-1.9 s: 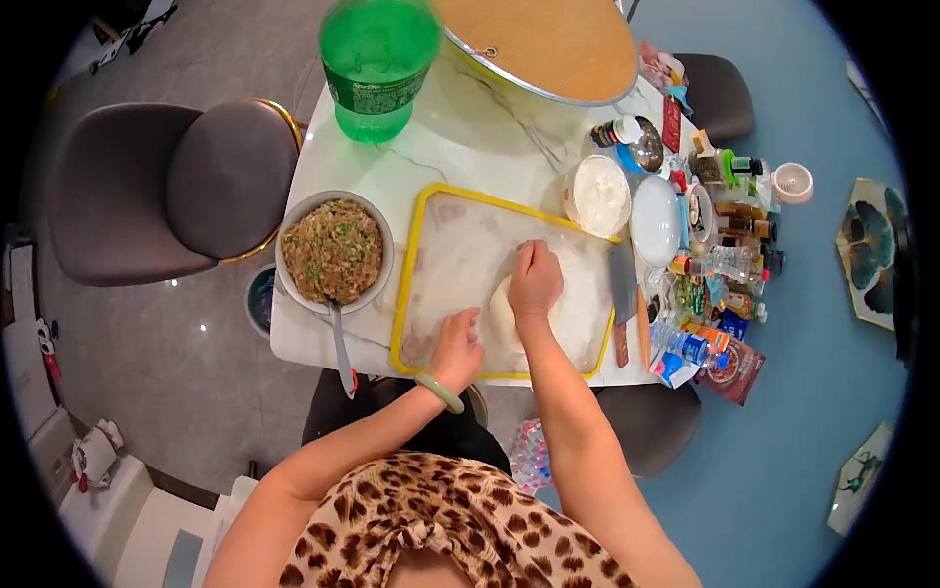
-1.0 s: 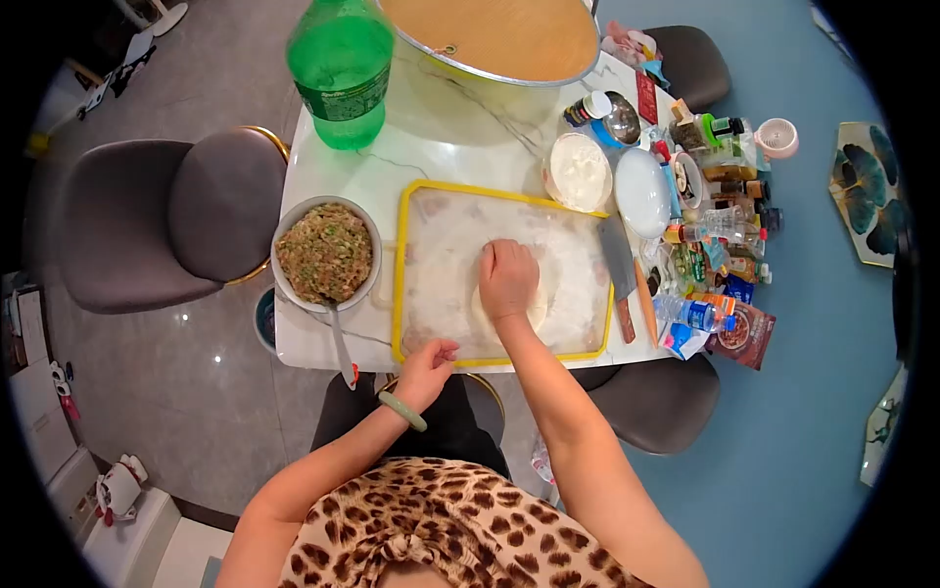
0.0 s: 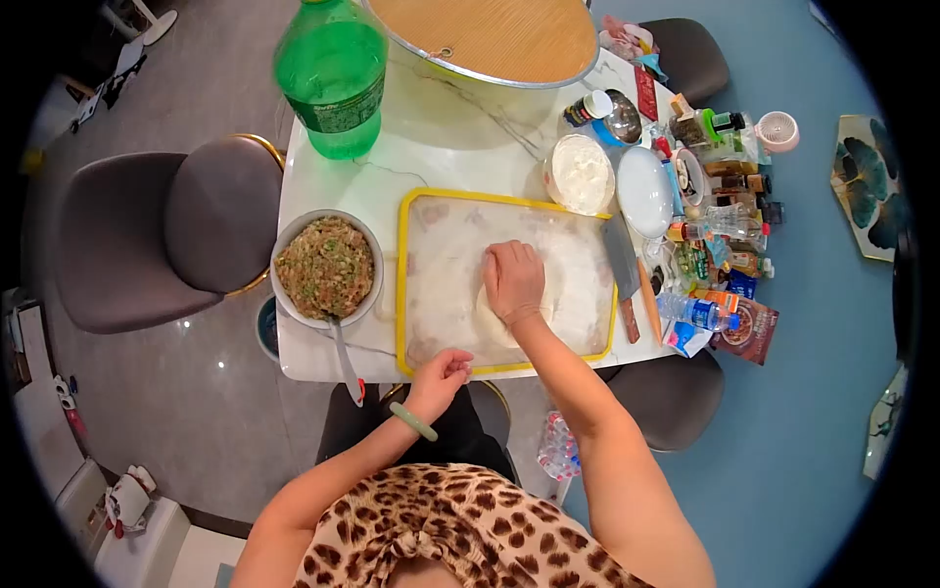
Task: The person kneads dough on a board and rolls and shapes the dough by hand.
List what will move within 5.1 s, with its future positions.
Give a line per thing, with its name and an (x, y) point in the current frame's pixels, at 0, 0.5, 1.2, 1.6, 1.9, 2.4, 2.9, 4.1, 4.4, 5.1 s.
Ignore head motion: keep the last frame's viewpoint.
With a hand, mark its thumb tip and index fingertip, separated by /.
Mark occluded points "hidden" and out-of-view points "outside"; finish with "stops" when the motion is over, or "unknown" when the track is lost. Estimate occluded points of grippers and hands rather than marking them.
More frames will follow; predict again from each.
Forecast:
white dough: (513, 309) (515, 314) (515, 311) (513, 306) (516, 310) (522, 301) (518, 299) (561, 283) (480, 278) (500, 289)
left hand: (451, 351)/(456, 337) (438, 362)/(447, 348) (434, 360)/(440, 347) (427, 364)/(434, 351) (422, 357)/(428, 342) (407, 370)/(410, 359) (431, 369)/(437, 355) (476, 332)/(480, 309) (439, 344)/(436, 320) (483, 275)/(466, 250)
right hand: (478, 238)/(480, 235) (486, 216)/(482, 210) (485, 208)/(480, 211) (476, 238)/(476, 234) (482, 223)/(480, 222) (479, 229)/(481, 224) (515, 271)/(526, 259) (567, 245)/(583, 235) (475, 241)/(490, 219) (515, 258)/(524, 238)

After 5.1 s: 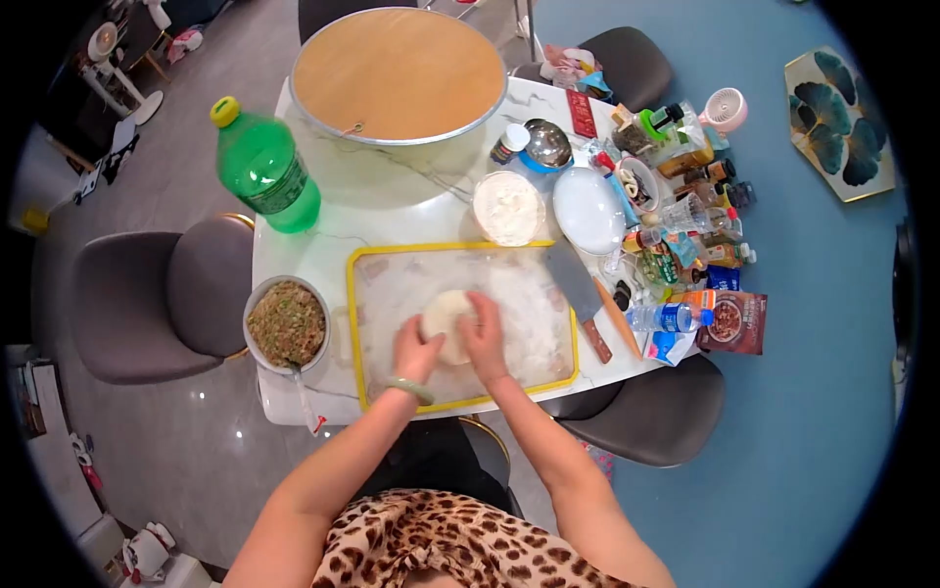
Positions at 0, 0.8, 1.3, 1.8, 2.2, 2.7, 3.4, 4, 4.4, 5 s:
white dough: (449, 325) (437, 349) (431, 359) (379, 347) (351, 351) (376, 355) (454, 342) (448, 337) (449, 335) (459, 337)
left hand: (432, 315)/(417, 294) (420, 330)/(414, 294) (418, 337)/(407, 310) (348, 327)/(361, 299) (319, 329)/(328, 301) (349, 330)/(357, 300) (416, 315)/(401, 284) (384, 333)/(381, 311) (375, 349)/(377, 330) (377, 358)/(382, 344)
right hand: (456, 294)/(463, 273) (436, 326)/(448, 303) (489, 192)/(493, 180) (471, 286)/(476, 266) (369, 331)/(383, 284) (371, 351)/(385, 306) (440, 280)/(449, 256) (417, 277)/(417, 264) (406, 262)/(408, 254) (421, 243)/(415, 243)

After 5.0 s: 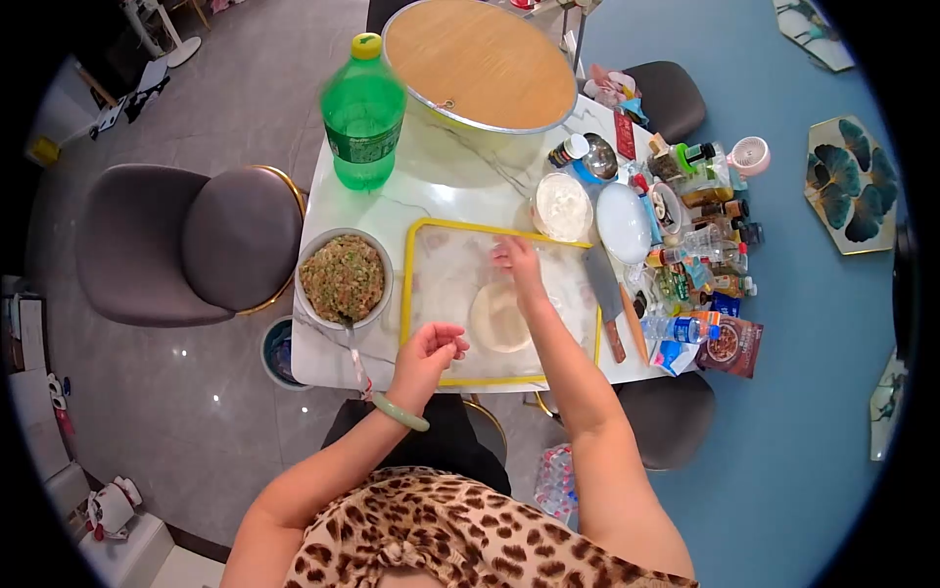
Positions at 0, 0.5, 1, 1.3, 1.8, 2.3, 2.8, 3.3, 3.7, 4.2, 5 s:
white dough: (501, 318) (504, 311) (499, 314) (500, 318) (499, 319) (501, 319) (499, 324) (498, 322) (497, 350) (483, 380) (501, 326)
left hand: (443, 323)/(447, 310) (433, 339)/(437, 326) (437, 340)/(442, 329) (446, 342)/(453, 332) (452, 347)/(458, 335) (475, 306)/(476, 264) (484, 304)/(490, 278) (498, 298)/(480, 268) (486, 331)/(484, 289) (465, 367)/(457, 316) (495, 321)/(485, 287)
right hand: (480, 224)/(472, 224) (471, 236)/(469, 235) (476, 244)/(477, 240) (500, 222)/(489, 225) (493, 233)/(489, 226) (497, 296)/(514, 279) (492, 317)/(504, 270) (499, 302)/(502, 275) (495, 329)/(500, 290) (471, 359)/(480, 316) (501, 316)/(501, 279)

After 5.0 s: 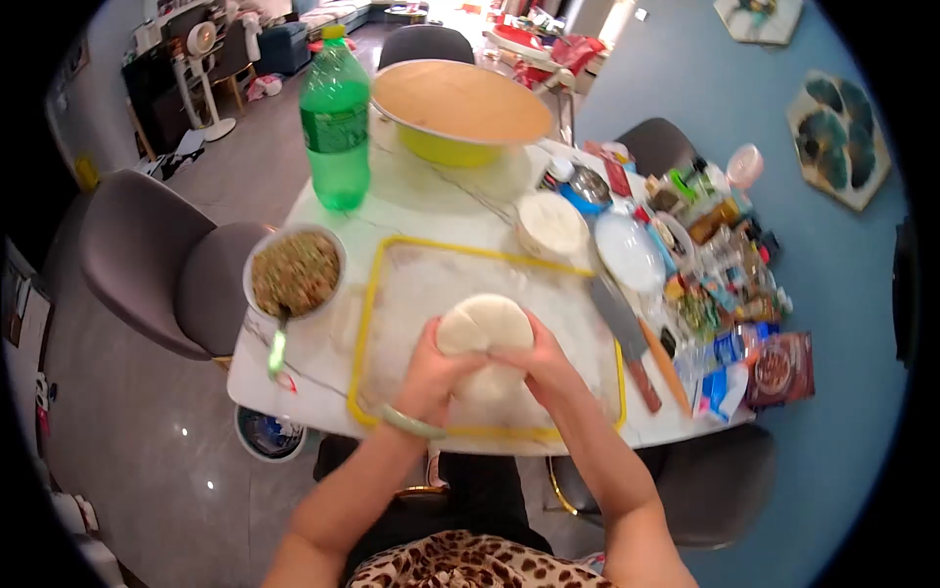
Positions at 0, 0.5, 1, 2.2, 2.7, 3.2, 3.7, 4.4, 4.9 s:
white dough: (485, 345) (497, 409) (482, 376) (486, 355) (477, 341) (485, 343) (502, 345) stops
left hand: (471, 331)/(459, 293) (487, 381)/(485, 342) (466, 349)/(464, 321) (440, 303)/(457, 296) (439, 290)/(451, 283) (477, 308)/(457, 279) (495, 323)/(493, 279) (489, 333)/(489, 293) (479, 327)/(478, 286)
right hand: (481, 326)/(482, 287) (517, 381)/(497, 341) (543, 233)/(541, 226) (465, 381)/(465, 333) (521, 306)/(515, 277) (482, 322)/(483, 286) (517, 331)/(502, 282) (497, 334)/(498, 284) (494, 324)/(498, 280)

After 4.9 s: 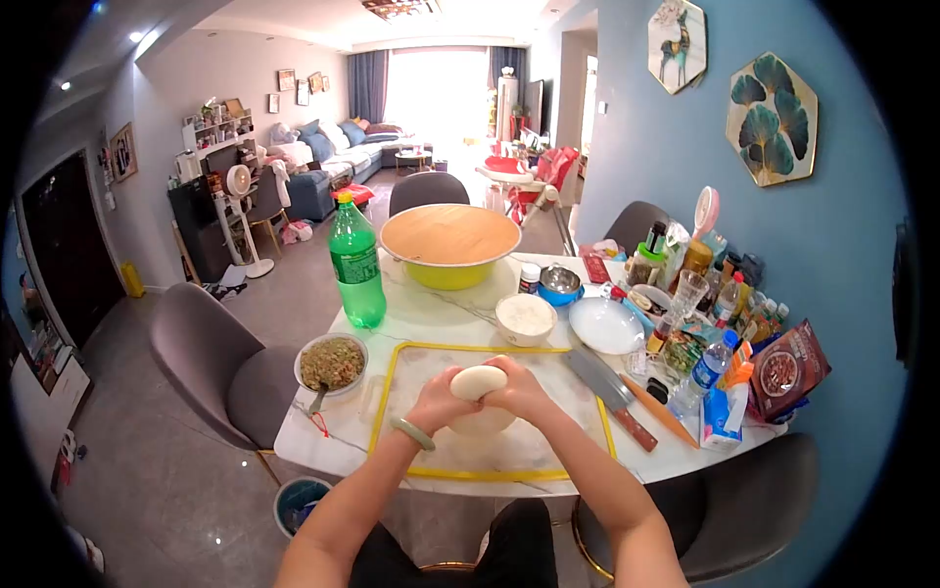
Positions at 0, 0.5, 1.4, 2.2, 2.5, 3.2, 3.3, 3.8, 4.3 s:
left hand: (463, 385)/(459, 356) (466, 388)/(459, 359) (460, 386)/(455, 356) (460, 393)/(454, 361) (461, 388)/(452, 361) (467, 390)/(460, 364) (464, 391)/(469, 365) (419, 360)/(453, 351) (443, 322)/(465, 332)
right hand: (471, 379)/(472, 348) (467, 386)/(468, 356) (467, 387)/(468, 364) (467, 392)/(467, 365) (469, 391)/(466, 367) (482, 392)/(476, 366) (488, 389)/(474, 368) (487, 375)/(471, 361) (472, 406)/(488, 357)

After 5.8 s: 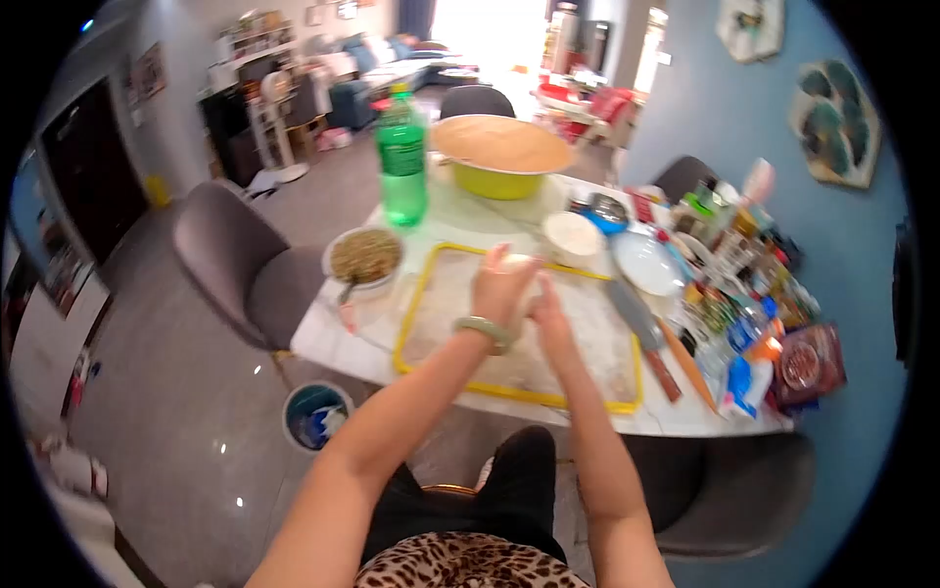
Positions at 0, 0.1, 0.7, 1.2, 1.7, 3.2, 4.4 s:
white dough: (519, 287) (513, 295) (521, 300) (544, 294) (531, 285) (515, 295) (510, 285)
left hand: (527, 235)/(499, 219) (511, 222)/(500, 232) (537, 252)/(505, 223) (536, 224)/(524, 207) (544, 247)/(504, 212) (539, 268)/(529, 266) (531, 280)/(523, 281)
right hand: (518, 280)/(530, 251) (490, 293)/(525, 254) (547, 246)/(522, 246) (540, 257)/(529, 253) (555, 211)/(530, 225) (552, 216)/(516, 232) (531, 206)/(493, 225)

